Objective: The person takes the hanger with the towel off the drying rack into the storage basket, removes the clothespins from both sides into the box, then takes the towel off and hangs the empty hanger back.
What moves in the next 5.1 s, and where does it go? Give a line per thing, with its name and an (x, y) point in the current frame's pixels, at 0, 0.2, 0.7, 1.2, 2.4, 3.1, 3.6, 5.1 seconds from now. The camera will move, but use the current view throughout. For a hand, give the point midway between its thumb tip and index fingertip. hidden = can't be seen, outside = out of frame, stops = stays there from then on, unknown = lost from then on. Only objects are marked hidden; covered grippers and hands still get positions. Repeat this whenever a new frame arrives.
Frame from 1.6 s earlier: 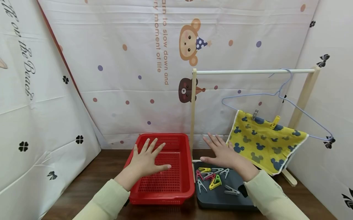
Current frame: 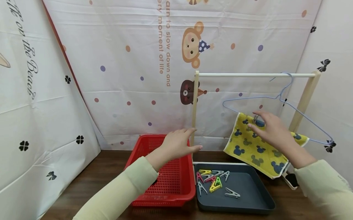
light blue wire hanger: (279, 98) (279, 98) (279, 98) (278, 97) (281, 94) (287, 87) (276, 96) (213, 99)
yellow patterned towel: (261, 149) (261, 149) (261, 149) (262, 144) (263, 144) (264, 138) (259, 156) (208, 168)
gray clothespin: (256, 118) (256, 118) (256, 118) (256, 117) (257, 116) (260, 110) (251, 125) (195, 132)
yellow clothespin: (277, 125) (277, 125) (277, 125) (276, 125) (278, 123) (283, 118) (276, 130) (221, 135)
left hand: (200, 139) (204, 136) (216, 134) (222, 132) (206, 127) (201, 124) (202, 118) (168, 113)
right hand: (253, 119) (262, 112) (291, 101) (299, 108) (306, 108) (315, 101) (301, 109) (236, 112)

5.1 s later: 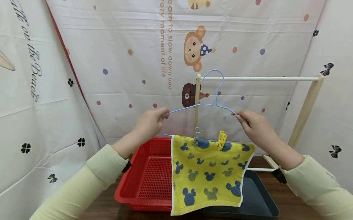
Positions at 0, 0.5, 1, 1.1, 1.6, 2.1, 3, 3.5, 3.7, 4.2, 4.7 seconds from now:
light blue wire hanger: (215, 104) (198, 102) (180, 101) (174, 101) (159, 107) (153, 114) (147, 125) (148, 127) (148, 128) (151, 131) (150, 134)
yellow patterned towel: (208, 174) (196, 174) (182, 169) (178, 167) (163, 172) (160, 176) (148, 176) (152, 175) (153, 175) (154, 177) (154, 178)
gray clothespin: (196, 136) (183, 135) (165, 132) (162, 132) (148, 135) (143, 141) (136, 150) (139, 152) (140, 153) (141, 155) (142, 156)
yellow clothespin: (222, 140) (207, 138) (189, 134) (185, 133) (169, 135) (164, 141) (155, 149) (156, 150) (157, 151) (157, 153) (158, 155)
left hand: (169, 117) (154, 117) (137, 116) (133, 116) (119, 123) (115, 131) (110, 138) (114, 143) (115, 145) (121, 147) (122, 149)
right hand: (237, 116) (248, 120) (265, 132) (265, 133) (263, 138) (267, 140) (264, 140) (263, 141) (263, 142) (263, 143) (263, 145)

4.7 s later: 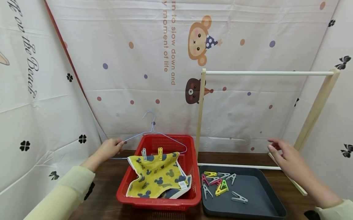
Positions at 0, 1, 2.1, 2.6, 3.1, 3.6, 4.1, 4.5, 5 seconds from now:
yellow patterned towel: (157, 176) (156, 179) (165, 180) stops
gray clothespin: (144, 154) (144, 154) (144, 155) (146, 157) (147, 158) (147, 158) (147, 155) (152, 145) (162, 146)
yellow clothespin: (161, 153) (159, 155) (167, 159) stops
left hand: (123, 147) (128, 142) (147, 151) (148, 152) (150, 155) (150, 153) (150, 149) (152, 142) (161, 146)
right hand: (271, 145) (252, 146) (211, 164) (211, 165) (212, 165) (212, 164) (212, 163) (212, 163) (212, 160)

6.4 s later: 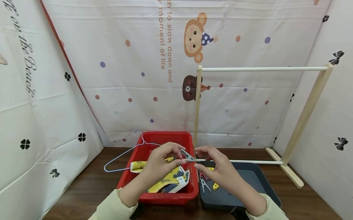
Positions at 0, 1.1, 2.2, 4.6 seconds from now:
gray clothespin: (188, 156) (194, 161) (199, 157) (246, 177)
left hand: (185, 161) (191, 166) (178, 159) (169, 159)
right hand: (196, 160) (192, 164) (198, 160) (251, 178)

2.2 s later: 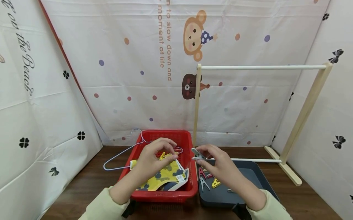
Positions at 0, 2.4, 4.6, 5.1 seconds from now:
gray clothespin: (198, 155) (244, 176) stops
left hand: (177, 157) (168, 157) (169, 153) (166, 152)
right hand: (198, 159) (250, 176) unknown

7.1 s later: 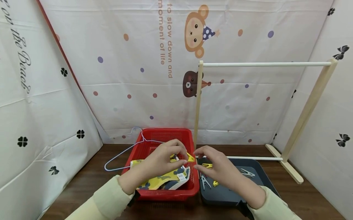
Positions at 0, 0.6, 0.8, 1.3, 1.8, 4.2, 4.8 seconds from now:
yellow clothespin: (188, 158) (195, 163) (196, 164) (203, 160) (223, 158) hidden hidden
left hand: (188, 165) (193, 173) (193, 174) (181, 167) (163, 163) (127, 153) (126, 154)
right hand: (195, 164) (194, 168) (195, 168) (205, 164) (224, 162) unknown

